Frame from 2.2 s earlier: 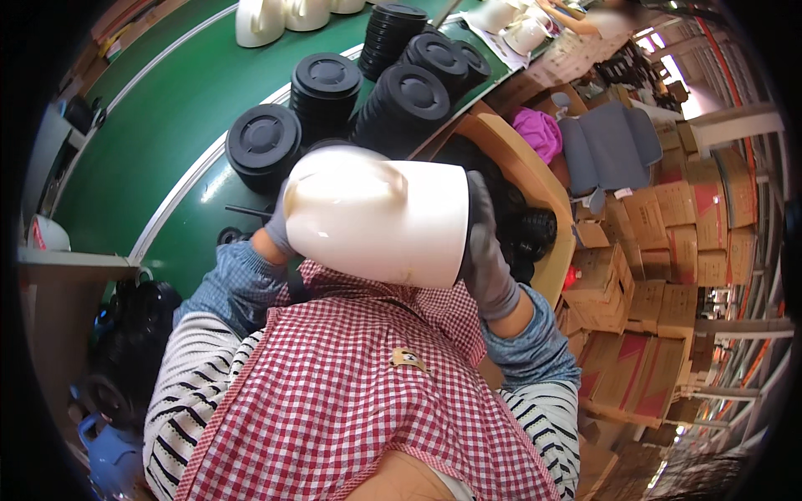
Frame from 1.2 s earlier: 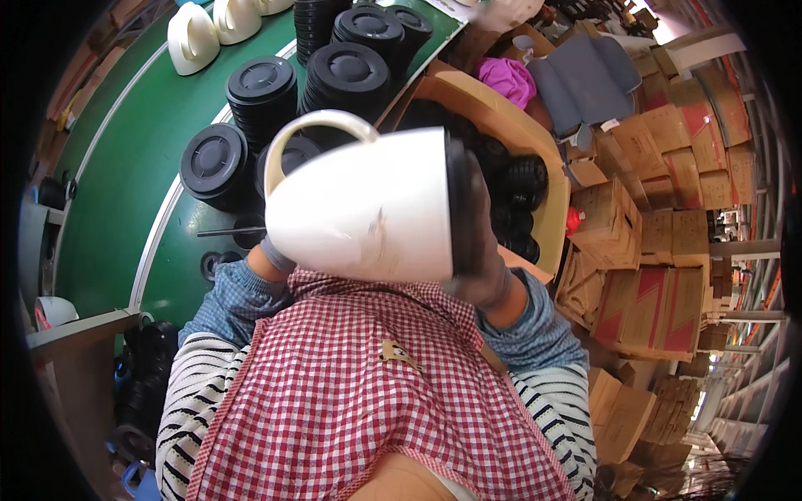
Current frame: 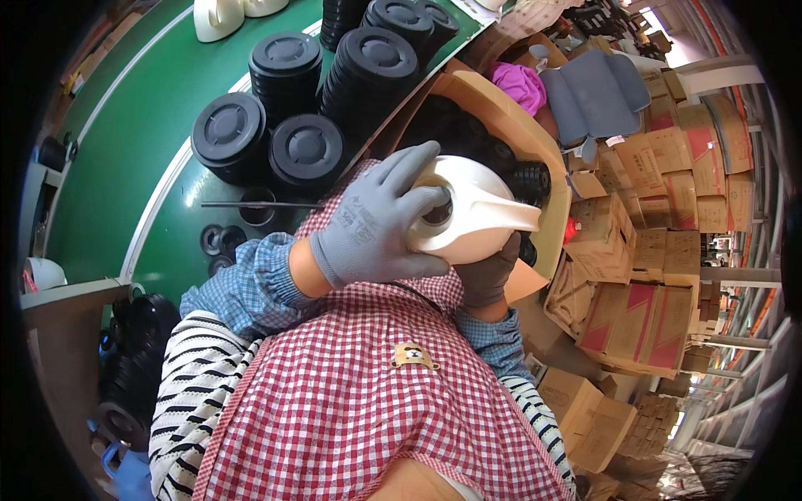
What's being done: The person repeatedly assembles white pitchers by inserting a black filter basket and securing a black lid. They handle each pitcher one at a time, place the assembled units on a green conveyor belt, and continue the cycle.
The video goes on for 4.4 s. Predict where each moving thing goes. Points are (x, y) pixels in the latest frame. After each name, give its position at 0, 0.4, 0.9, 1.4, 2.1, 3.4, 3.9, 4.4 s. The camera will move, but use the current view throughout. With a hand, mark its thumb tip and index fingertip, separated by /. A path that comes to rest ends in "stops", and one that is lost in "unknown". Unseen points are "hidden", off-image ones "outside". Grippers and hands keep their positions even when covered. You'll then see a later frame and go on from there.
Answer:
white pitcher: (461, 210) (465, 233) (446, 251) (429, 262) (443, 255) (436, 260) stops
metal T-handle socket wrench: (258, 207) (258, 207) (258, 207) (258, 207) (258, 207) (248, 211) (480, 206) (470, 237)
left hand: (427, 262)/(443, 196) (438, 282)/(438, 248) (431, 284)/(433, 242) (420, 286)/(427, 259) (412, 264)/(439, 188) (213, 222)/(211, 214) (459, 183)/(462, 171) (456, 211)/(466, 201)
right hand: (522, 232)/(484, 196) (481, 240)/(471, 214) (438, 305)/(460, 235) (438, 289)/(440, 267) (479, 245)/(487, 217) (503, 253)/(507, 239) (513, 225)/(514, 191) (500, 258)/(504, 232)

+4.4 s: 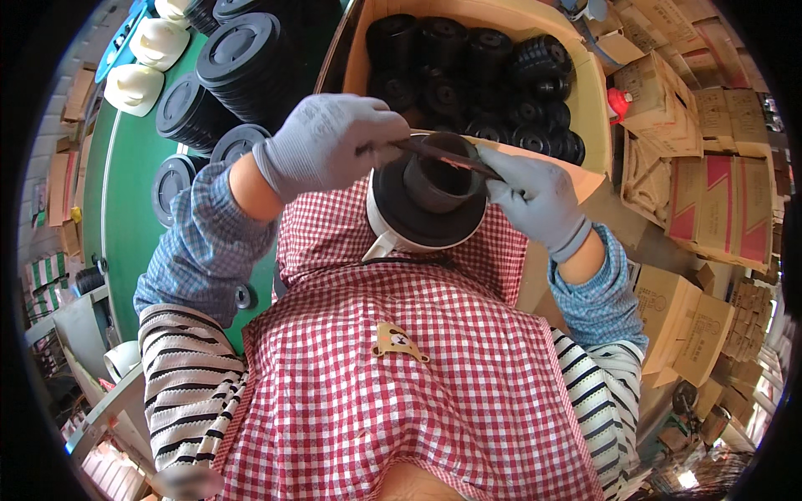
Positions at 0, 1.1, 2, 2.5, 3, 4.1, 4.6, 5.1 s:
white pitcher: (421, 210) (421, 210) (421, 210) (421, 210) (421, 210) (126, 214) (107, 169) (122, 135)
black round pitcher base: (429, 197) (386, 175) (422, 194) (413, 193) (408, 194) hidden hidden hidden
metal T-handle socket wrench: (441, 169) (411, 145) (440, 165) (416, 159) (410, 161) (361, 160) (243, 247) (230, 250)
left hand: (389, 154)/(400, 135) (483, 297)/(489, 270) (377, 196)/(371, 178) (360, 186)/(334, 190) (367, 156)/(347, 179) (110, 275)/(102, 233) (116, 186)/(112, 191) (137, 140)/(130, 142)
right hand: (486, 183)/(479, 148) (531, 120)/(421, 94) (468, 211)/(484, 189) (450, 183)/(467, 167) (438, 191)/(437, 174) (407, 159)/(393, 129) (276, 243)/(264, 215) (382, 165)/(376, 145)

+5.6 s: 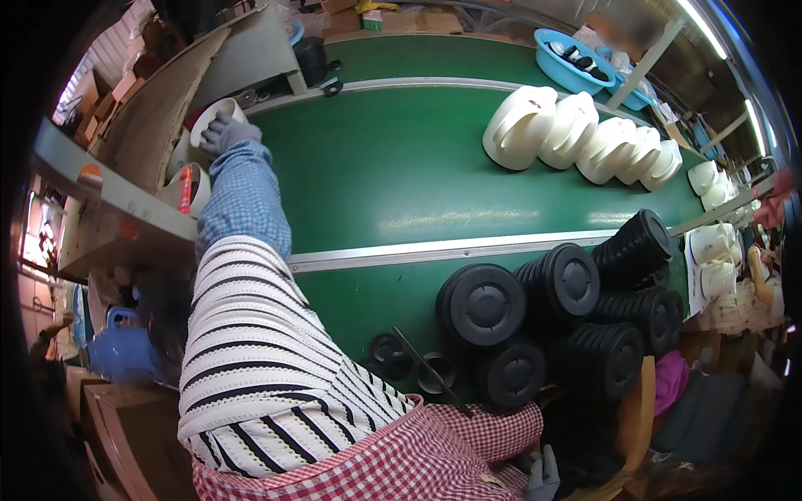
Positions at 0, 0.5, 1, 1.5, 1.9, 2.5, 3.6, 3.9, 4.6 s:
white pitcher: (219, 124) (308, 104) (631, 407) (509, 492) (423, 439) (402, 387) (477, 452) (477, 456) (486, 466)
black round pitcher base: (515, 373) (515, 373) (515, 373) (515, 373) (515, 373) (511, 352) (524, 500) outside outside
left hand: (247, 132)/(218, 115) (302, 112)/(304, 99) (562, 427)/(583, 435) (488, 457)/(515, 453) (454, 405)/(481, 397) (421, 372)/(448, 363) (483, 463)/(513, 464) (482, 458)/(511, 460) (503, 409)/(523, 421)
right hand: (536, 461)/(544, 448) (535, 471)/(548, 451) (667, 423)/(676, 384) outside/(594, 480) (480, 444)/(483, 398) (484, 374)/(529, 324) outside/(544, 486) outside/(530, 496) outside

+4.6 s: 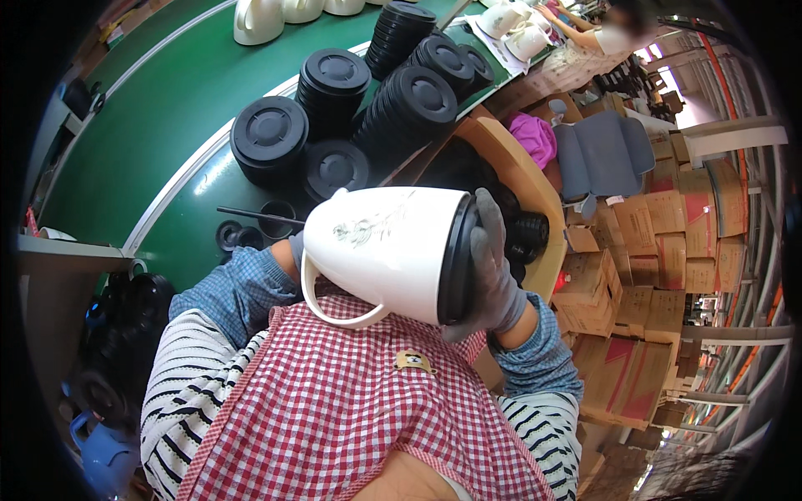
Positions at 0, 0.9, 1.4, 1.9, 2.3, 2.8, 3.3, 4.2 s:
white pitcher: (380, 253) (418, 246) (424, 241) (425, 249) (427, 277) (433, 263) (478, 264) (463, 261)
black round pitcher base: (459, 259) (513, 262) (513, 258) (515, 272) (514, 301) hidden hidden hidden
left hand: (350, 197)/(381, 198) (362, 183)/(397, 186) (375, 195)/(409, 201) (384, 210)/(399, 200) (385, 235)/(403, 222) (385, 232)/(400, 216) (448, 279)/(461, 215) (436, 294)/(452, 263)
right hand: (450, 339)/(475, 209) (483, 272)/(514, 197) (510, 253)/(512, 204) (481, 268)/(505, 208) (512, 320)/(506, 245) (523, 277)/(515, 230) (529, 295)/(505, 262) (505, 286)/(483, 266)

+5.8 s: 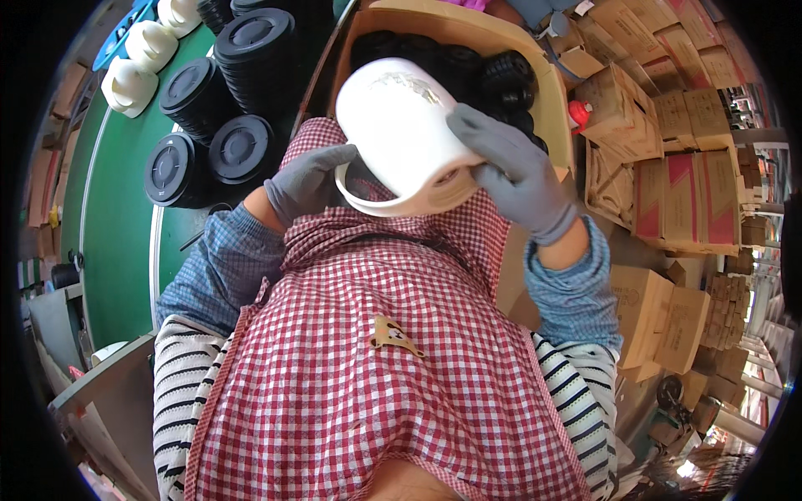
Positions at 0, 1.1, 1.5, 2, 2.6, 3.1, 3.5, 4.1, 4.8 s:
metal T-handle socket wrench: (213, 223) (280, 133) (424, 134) (416, 142) (410, 132) (411, 124) (423, 122) (475, 88) (325, 148)
white pitcher: (403, 135) (398, 193) (398, 193) (398, 193) (398, 193) (398, 193) (398, 193) (398, 193) (88, 139)
black round pitcher base: hidden (408, 136) (413, 160) (406, 163) (397, 149) (382, 137) (413, 154) (405, 149) hidden
left hand: (360, 149)/(377, 149) (216, 177)/(221, 162) (384, 126)/(385, 118) (374, 124)/(380, 117) (407, 96)/(417, 91) (479, 197)/(465, 181) (379, 130)/(383, 148) (320, 167)/(338, 139) (72, 216)/(78, 189)
right hand: (477, 165)/(459, 124) (398, 109)/(382, 61) (459, 141)/(443, 119) (449, 155)/(442, 144) (434, 97)/(388, 72) (433, 69)/(382, 81) (434, 165)/(440, 132) (476, 118)/(483, 123) (352, 161)/(360, 144)

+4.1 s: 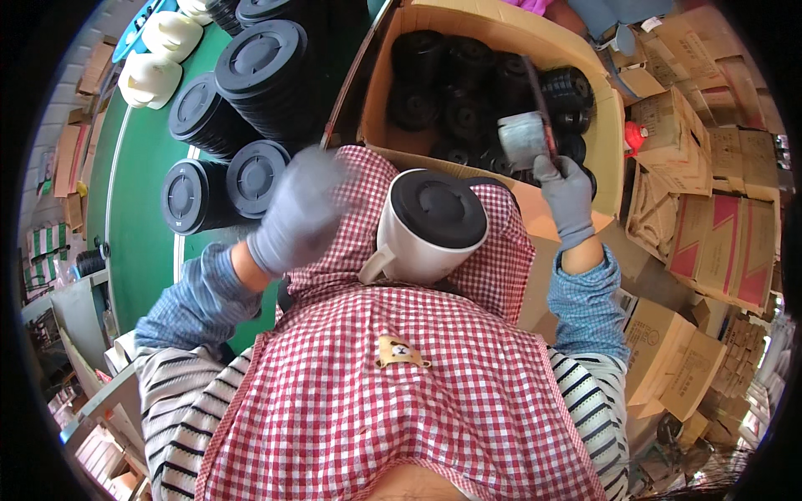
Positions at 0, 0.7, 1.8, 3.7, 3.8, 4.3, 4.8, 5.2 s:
metal T-handle socket wrench: (529, 129) (350, 189) (263, 252) stops
white pitcher: (426, 238) (89, 198) (192, 57) (108, 137) stops
white pitcher: (132, 350) (132, 350) (132, 350) (240, 328) (250, 312) (260, 239) (265, 221) (229, 284)
black round pitcher base: (259, 55) (259, 55) (259, 55) (259, 55) (259, 55) (272, 45) (210, 190) (303, 228)
left hand: (344, 218)/(363, 193) (90, 262)/(91, 232) (182, 75)/(177, 77) (350, 265)/(374, 216) (353, 263)/(376, 211) (255, 236)/(265, 205) (280, 225)/(294, 192) (314, 243)/(335, 206)
right hand: (525, 164)/(532, 166) (381, 206)/(392, 181) (418, 188)/(417, 175) (368, 159)/(323, 90) (313, 187)/(277, 126) (254, 73)/(280, 2) (232, 268)/(188, 109) (336, 324)/(275, 176)

